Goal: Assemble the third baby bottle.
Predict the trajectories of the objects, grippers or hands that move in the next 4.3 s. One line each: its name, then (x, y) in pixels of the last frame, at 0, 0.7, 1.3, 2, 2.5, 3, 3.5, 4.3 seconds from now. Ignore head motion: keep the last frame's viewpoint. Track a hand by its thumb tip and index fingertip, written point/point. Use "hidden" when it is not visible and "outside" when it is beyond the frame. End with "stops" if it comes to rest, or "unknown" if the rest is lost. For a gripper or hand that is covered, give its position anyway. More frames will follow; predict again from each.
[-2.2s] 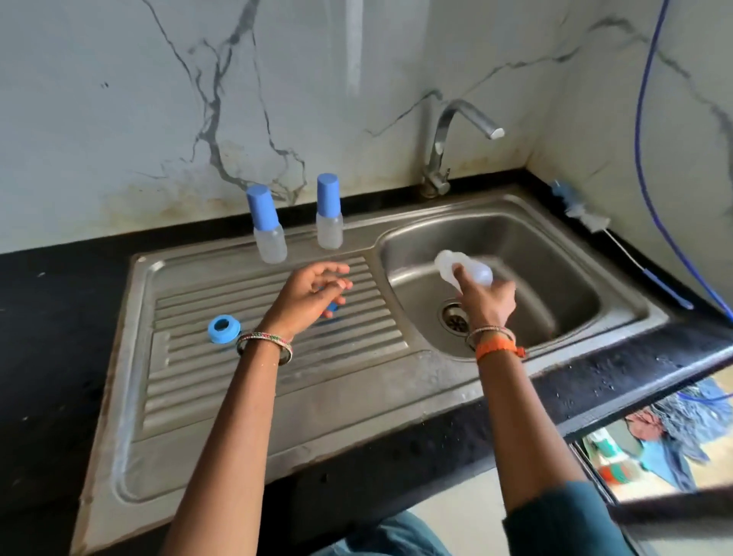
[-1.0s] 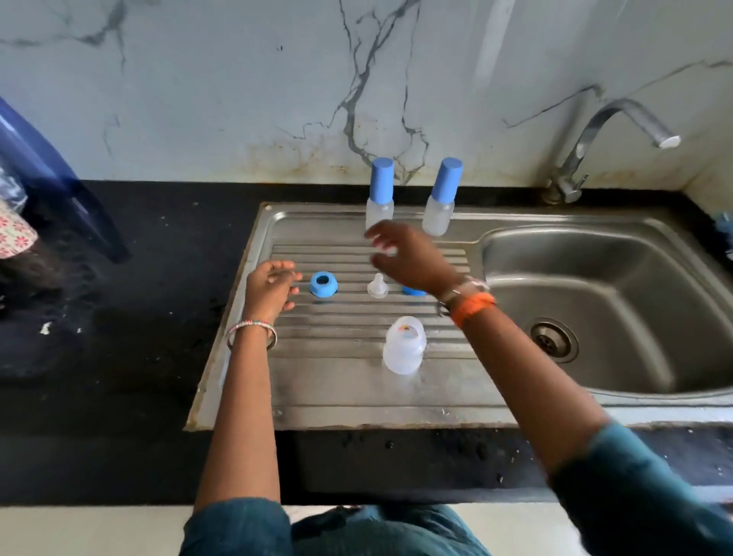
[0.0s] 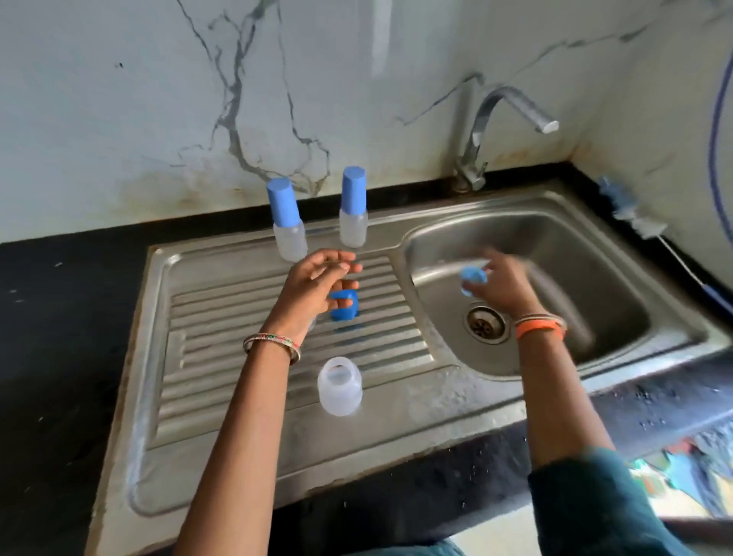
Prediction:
blue screw collar ring: (474, 279) (252, 280) (325, 269) (355, 257) (344, 274) (354, 267) (345, 278) (289, 265)
clear silicone nipple: (301, 321) (300, 321) (485, 259) (388, 223) (352, 256) (359, 268) (350, 277) hidden
left hand: (345, 266)/(355, 258) (254, 282)/(255, 262) (328, 273)/(332, 251) (354, 246)/(359, 249) (340, 279)/(354, 255) (329, 261)/(357, 260) (324, 260)/(341, 258) (312, 257)/(310, 235)
right hand: (460, 268)/(460, 251) (302, 313)/(292, 311) (489, 268)/(493, 257) (382, 230)/(388, 213) (369, 261)/(364, 243) (368, 283)/(358, 271) (351, 257)/(353, 231) (301, 262)/(302, 247)

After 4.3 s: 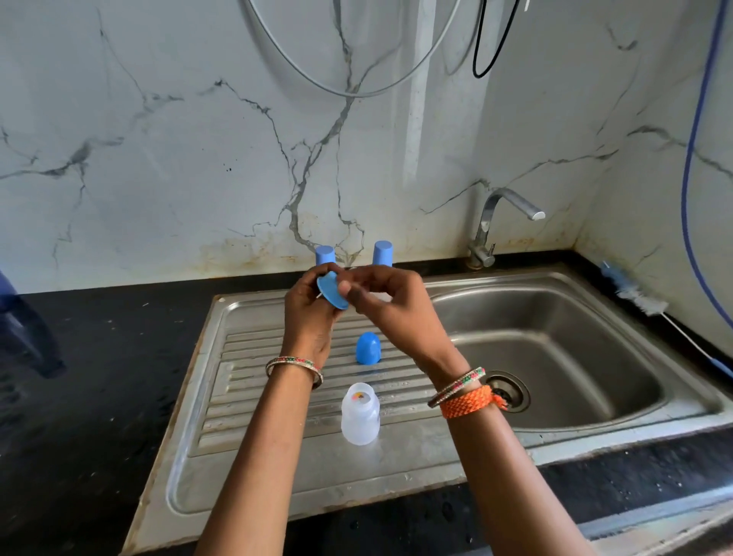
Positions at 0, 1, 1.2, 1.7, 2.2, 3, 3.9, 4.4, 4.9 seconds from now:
blue screw collar ring: (333, 290) (361, 279) (354, 267) (361, 259) (371, 251) (366, 268) (365, 299) (360, 397) (362, 397)
clear silicone nipple: hidden (370, 271) (374, 265) (384, 249) (380, 244) (388, 262) (381, 287) (363, 381) (364, 381)
left hand: (348, 291)/(349, 274) (368, 272)/(377, 255) (362, 256)/(364, 244) (359, 252)/(375, 229) (377, 252)/(379, 233) (360, 253)/(382, 259) (369, 290)/(374, 273) (373, 429)/(367, 396) (370, 428)/(357, 388)
right hand: (343, 285)/(344, 276) (382, 257)/(384, 262) (377, 258)/(382, 265) (369, 257)/(376, 250) (397, 250)/(396, 257) (387, 281)/(371, 244) (377, 309)/(362, 276) (369, 403)/(347, 383) (347, 399)/(368, 361)

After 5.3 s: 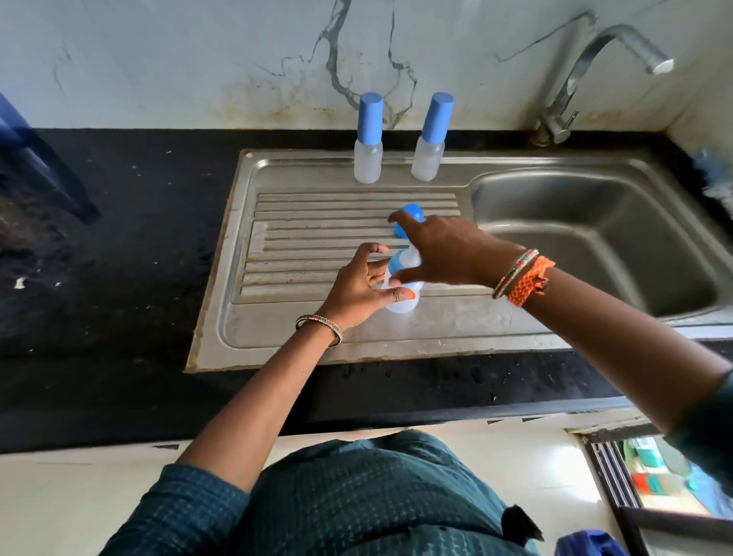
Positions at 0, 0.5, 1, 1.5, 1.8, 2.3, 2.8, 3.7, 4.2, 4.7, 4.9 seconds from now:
translucent baby bottle body: (402, 291) (403, 288) (405, 289) (412, 292) (415, 294) (379, 241) (447, 209) (522, 190) (441, 188) (306, 157) (297, 157)
blue screw collar ring: (402, 266) (407, 266) (410, 267) (421, 272) (422, 270) (387, 220) (466, 176) (553, 154) (456, 146) hidden hidden
clear silicone nipple: (410, 257) (409, 251) (413, 253) (425, 263) (425, 259) (391, 205) (480, 159) hidden hidden hidden hidden
blue dome bottle cap: (409, 219) (409, 219) (409, 219) (409, 219) (409, 219) (413, 216) (572, 168) (567, 139) (458, 128) (302, 126) (295, 127)
left hand: (410, 296)/(389, 256) (414, 295)/(391, 256) (418, 297)/(396, 256) (412, 294)/(390, 259) (419, 298)/(394, 236) (404, 244)/(387, 201) (475, 190)/(454, 164) (560, 148)/(537, 151) (460, 134)/(431, 148) (264, 189)/(272, 179) (254, 176)/(263, 169)
right hand: (393, 279)/(391, 213) (429, 247)/(441, 196) (409, 286)/(406, 235) (396, 267)/(433, 268) (406, 279)/(405, 251) (408, 223)/(432, 188) (564, 175)/(547, 169) (596, 109)/(586, 112) (465, 139)/(463, 103) (296, 140)/(291, 109) (284, 135)/(289, 108)

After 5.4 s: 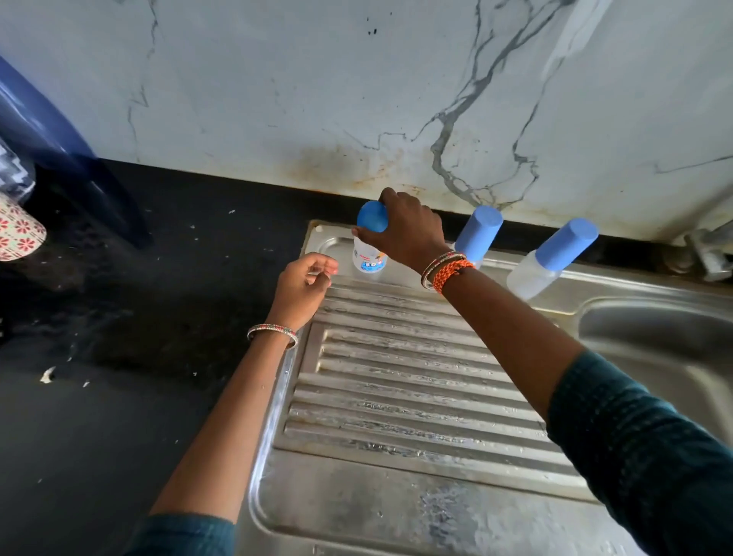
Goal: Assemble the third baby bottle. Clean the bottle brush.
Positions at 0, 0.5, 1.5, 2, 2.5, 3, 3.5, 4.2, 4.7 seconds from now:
blue dome bottle cap: (372, 217) (371, 217) (394, 230) stops
left hand: (325, 275)/(339, 266) (335, 277)/(347, 273) outside outside outside outside outside (718, 350)/(728, 344) (723, 358)/(719, 365)
right hand: (356, 225)/(385, 205) (350, 224)/(387, 204) outside outside outside outside outside outside/(727, 332) (722, 331)/(715, 326)

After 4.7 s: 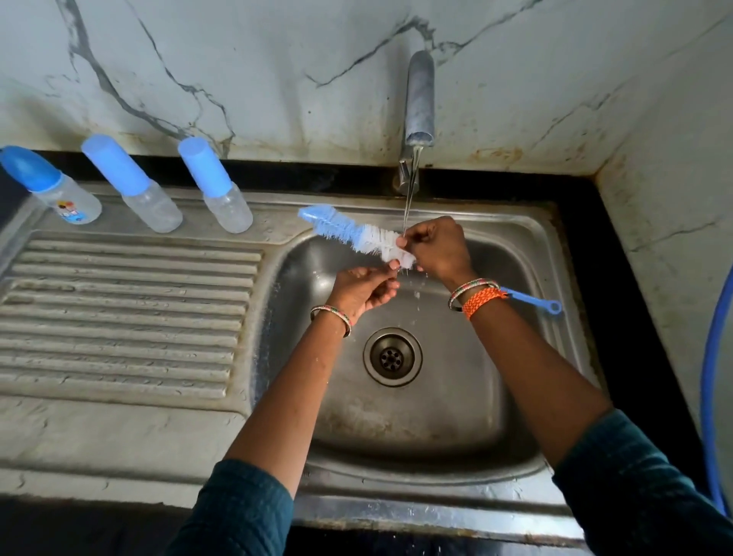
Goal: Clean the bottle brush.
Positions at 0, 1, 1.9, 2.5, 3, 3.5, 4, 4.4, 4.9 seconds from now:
blue and white bottle brush: (410, 257) (427, 277) (462, 272) (453, 267) (393, 238) (442, 237) (415, 242) (444, 251) (472, 248)
left hand: (398, 268)/(394, 275) (397, 265)/(400, 259) (412, 250)/(408, 245) (404, 243)/(401, 237) (345, 227)/(341, 229) (377, 218)/(388, 222) (366, 253)/(365, 246) (391, 257)/(394, 249) (390, 216)/(393, 227)
right hand: (399, 241)/(400, 238) (395, 255)/(395, 245) (430, 250)/(433, 239) (420, 242)/(424, 232) (368, 242)/(367, 234) (429, 254)/(400, 221) (432, 245)/(417, 229) (464, 257)/(452, 244) (489, 259)/(477, 243)

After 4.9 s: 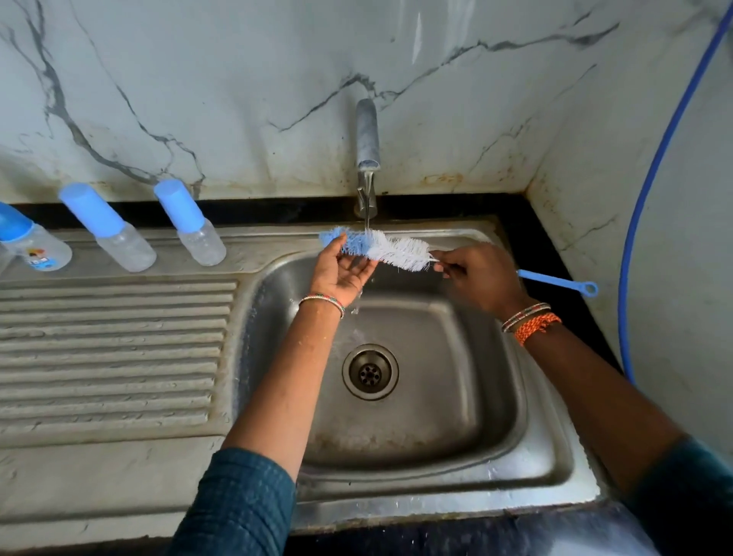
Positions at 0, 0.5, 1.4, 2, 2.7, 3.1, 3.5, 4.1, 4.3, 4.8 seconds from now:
blue and white bottle brush: (426, 257) (454, 273) (460, 264) (476, 268) (451, 264) (411, 259) (426, 254) (366, 256) (362, 263) (365, 267)
left hand: (352, 236)/(356, 245) (375, 256)/(367, 248) (360, 248)/(363, 234) (373, 252)/(376, 246) (349, 253)/(358, 251) (313, 255)/(320, 253) (327, 257)/(335, 255) (322, 259)/(328, 261) stops
right hand: (442, 265)/(430, 252) (459, 279)/(459, 267) (472, 263)/(468, 258) (492, 282)/(484, 263) (467, 273)/(456, 263) (432, 271)/(414, 256) (446, 262)/(430, 251) (371, 252)/(363, 246) (361, 223)/(377, 217) (387, 242)/(379, 244)

